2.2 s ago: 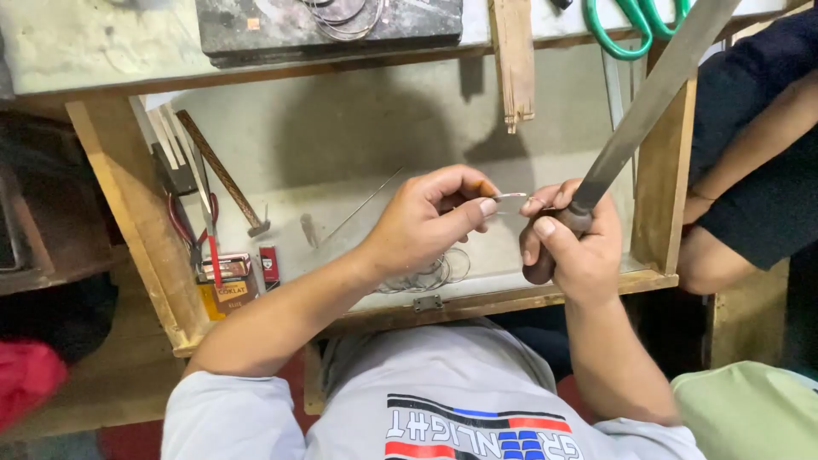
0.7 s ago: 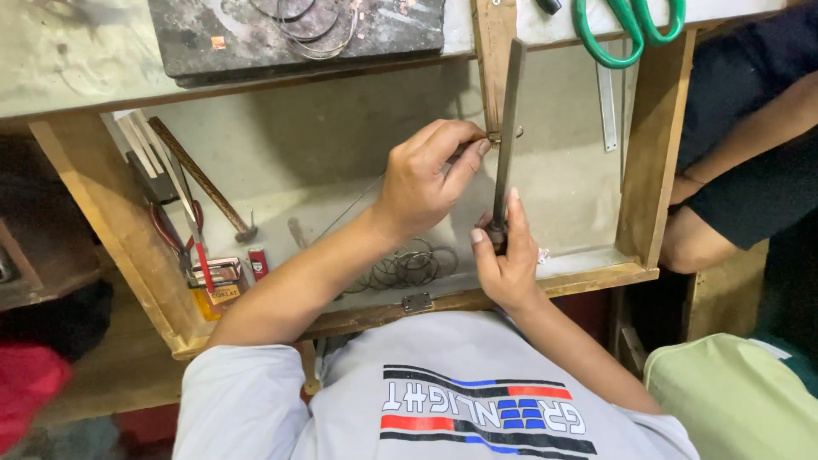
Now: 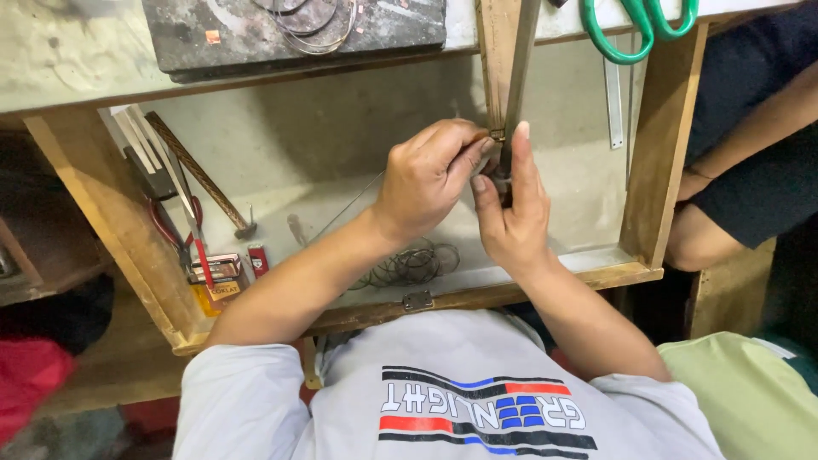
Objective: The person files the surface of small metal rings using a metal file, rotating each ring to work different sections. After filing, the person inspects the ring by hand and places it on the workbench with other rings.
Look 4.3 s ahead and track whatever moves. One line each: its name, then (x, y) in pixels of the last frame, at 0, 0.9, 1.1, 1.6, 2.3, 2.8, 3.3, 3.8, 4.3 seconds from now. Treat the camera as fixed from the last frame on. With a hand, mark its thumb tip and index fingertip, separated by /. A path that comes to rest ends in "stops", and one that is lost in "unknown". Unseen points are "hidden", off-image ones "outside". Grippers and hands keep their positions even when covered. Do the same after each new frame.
long flat metal file with dark wooden handle: (519, 83) (509, 142) (518, 78) (514, 110) (603, 156) (519, 164) (513, 116) (548, 168) (642, 170)
thin open silver metal ring: (496, 135) (498, 134) (498, 136) (499, 136) (505, 139) (503, 138) (500, 134) (508, 135) (512, 209)
left hand: (483, 138)/(481, 145) (487, 139)/(485, 148) (484, 138)/(482, 147) (485, 139)/(483, 148) (488, 141)/(487, 144) (491, 143)/(487, 145) (487, 136)/(486, 145) (490, 138)/(489, 143) (496, 203)/(503, 205)
right hand: (480, 179)/(523, 128) (484, 233)/(513, 193) (484, 172)/(527, 121) (482, 202)/(516, 159) (524, 238)/(545, 200) (492, 238)/(506, 204) (483, 195)/(500, 156) (502, 247)/(515, 212) (547, 239)/(565, 208)

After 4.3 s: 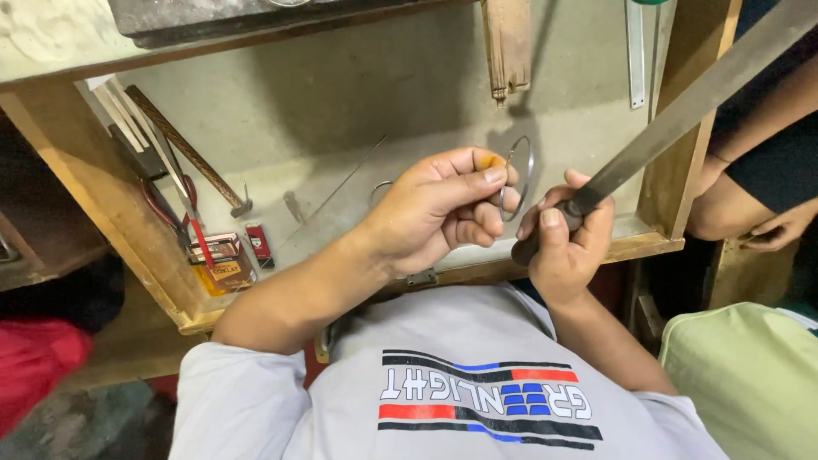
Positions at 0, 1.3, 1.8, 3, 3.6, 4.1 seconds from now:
long flat metal file with dark wooden handle: (665, 129) (550, 75) (518, 102) (548, 136) (670, 125) (619, 120)
thin open silver metal ring: (515, 178) (498, 94) (498, 96) (501, 96) (527, 199) (520, 207)
left hand: (498, 172)/(505, 174) (485, 102)/(479, 104) (486, 99)/(477, 109) (488, 107)/(484, 104) (508, 189)/(518, 194) (524, 184)/(530, 176)
right hand: (556, 210)/(576, 176) (493, 163)/(512, 136) (475, 190)/(493, 164) (493, 216)/(513, 197) (552, 211)/(557, 196) (533, 201)/(545, 188)

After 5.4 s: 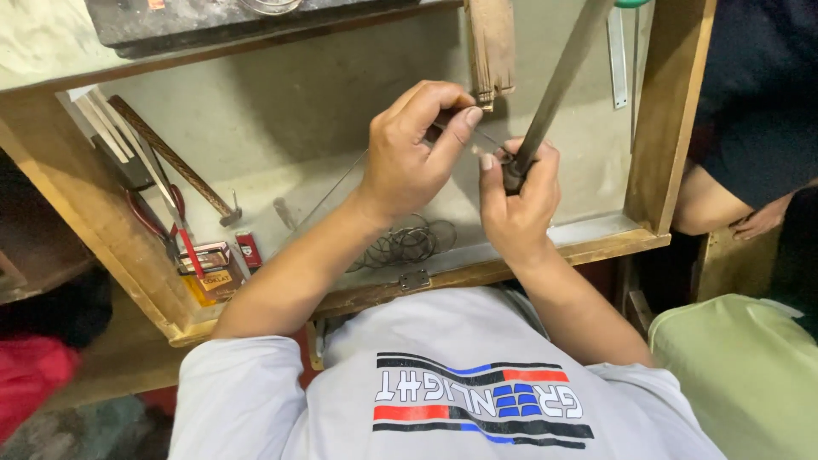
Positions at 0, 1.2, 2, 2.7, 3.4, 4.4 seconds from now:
long flat metal file with dark wooden handle: (565, 66) (549, 61) (504, 48) (503, 102) (516, 136) (665, 132)
thin open silver metal ring: (479, 134) (487, 97) (488, 93) (489, 93) (488, 96) (522, 194)
left hand: (473, 112)/(469, 112) (473, 103)/(466, 106) (472, 101)/(463, 107) (475, 101)/(464, 108) (477, 105)/(467, 107) (493, 171)/(499, 173)
right hand: (490, 159)/(512, 147) (496, 141)/(506, 123) (473, 139)/(485, 113) (472, 197)/(484, 178) (485, 209)/(496, 197) (567, 201)/(570, 189)

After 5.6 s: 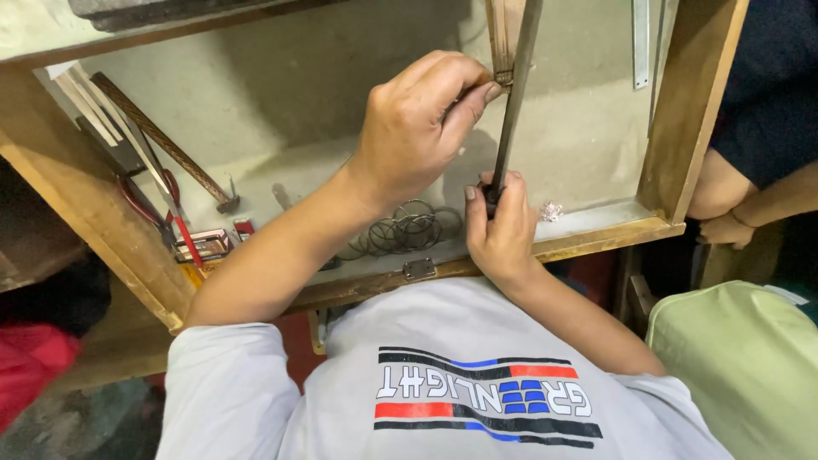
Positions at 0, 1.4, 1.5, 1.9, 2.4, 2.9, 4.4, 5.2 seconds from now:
long flat metal file with dark wooden handle: (518, 92) (670, 113) (682, 121) (684, 126) (713, 131) (661, 121) (647, 137) (651, 132)
thin open silver metal ring: (505, 79) (519, 120) (528, 163) (534, 202) (536, 216) (525, 230) (522, 235) (519, 240)
left hand: (491, 82)/(474, 95) (493, 124)/(490, 130) (497, 139)/(496, 145) (508, 197)/(507, 200) (509, 211)/(508, 205) (511, 249)/(511, 250) (510, 249)/(520, 247) (505, 233)/(507, 246)
right hand: (474, 191)/(488, 180) (550, 183)/(559, 180) (564, 181)/(575, 181) (565, 193)/(571, 191) (593, 236)/(587, 186) (546, 249)/(548, 233) (542, 230)/(540, 231) (548, 203)/(535, 193)

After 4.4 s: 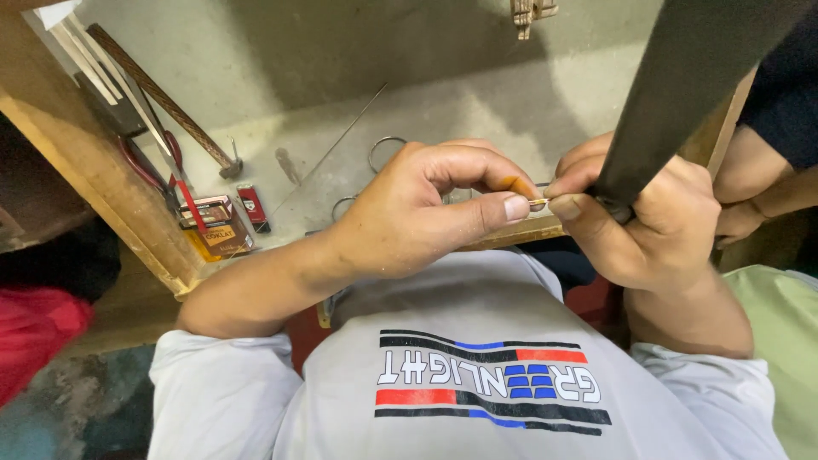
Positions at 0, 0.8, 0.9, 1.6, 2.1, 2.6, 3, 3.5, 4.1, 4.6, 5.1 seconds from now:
long flat metal file with dark wooden handle: (684, 83) (690, 75) (698, 75) (729, 103) (720, 95) (696, 83) (691, 57) (619, 33) outside (588, 9) (535, 54)
thin open silver metal ring: (537, 194) (533, 200) (540, 204) (550, 208) (550, 207) (543, 206) (509, 168) (504, 122) (523, 77) (527, 14) (525, 15)
left hand: (524, 207)/(534, 206) (518, 191)/(520, 206) (520, 192)/(527, 203) (527, 193)/(546, 199) (523, 194)/(545, 200) (512, 192)/(525, 208) (519, 140)/(537, 132) (490, 80)/(513, 72) (509, 64)/(501, 69) (513, 23)/(502, 25) (513, 18)/(498, 30)
right hand: (558, 190)/(556, 193) (567, 159)/(552, 151) (568, 164)/(557, 158) (574, 172)/(573, 163) (573, 170)/(567, 164) (565, 170)/(553, 165) (583, 141)/(580, 119) (547, 129)/(539, 135) (558, 74)/(554, 93) (540, 112)/(599, 44) (501, 174)/(537, 125)

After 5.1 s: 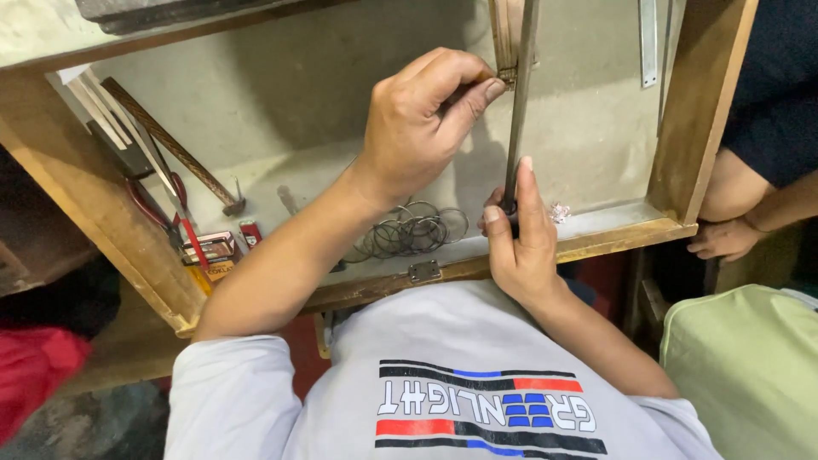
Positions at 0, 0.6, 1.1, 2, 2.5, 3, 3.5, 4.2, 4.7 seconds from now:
long flat metal file with dark wooden handle: (520, 102) (527, 67) (527, 71) (665, 97) (696, 126) (704, 126) (702, 125) (714, 159) (717, 180)
thin open silver metal ring: (507, 78) (505, 74) (506, 76) (507, 80) (541, 204) (552, 220) (542, 231) (535, 250) (539, 256)
left hand: (497, 81)/(483, 91) (494, 80)/(476, 93) (494, 80)/(478, 93) (498, 88)/(487, 93) (515, 188)/(517, 193) (518, 202)/(523, 202) (521, 238)/(532, 234) (528, 266)/(543, 261) (529, 273)/(544, 268)
right hand: (494, 211)/(526, 167) (512, 148)/(545, 91) (508, 156)/(541, 104) (596, 160)/(662, 107) (607, 183)/(612, 170) (621, 228)/(595, 189) (575, 225)/(569, 222) (577, 243)/(572, 249) (577, 257)/(574, 257)

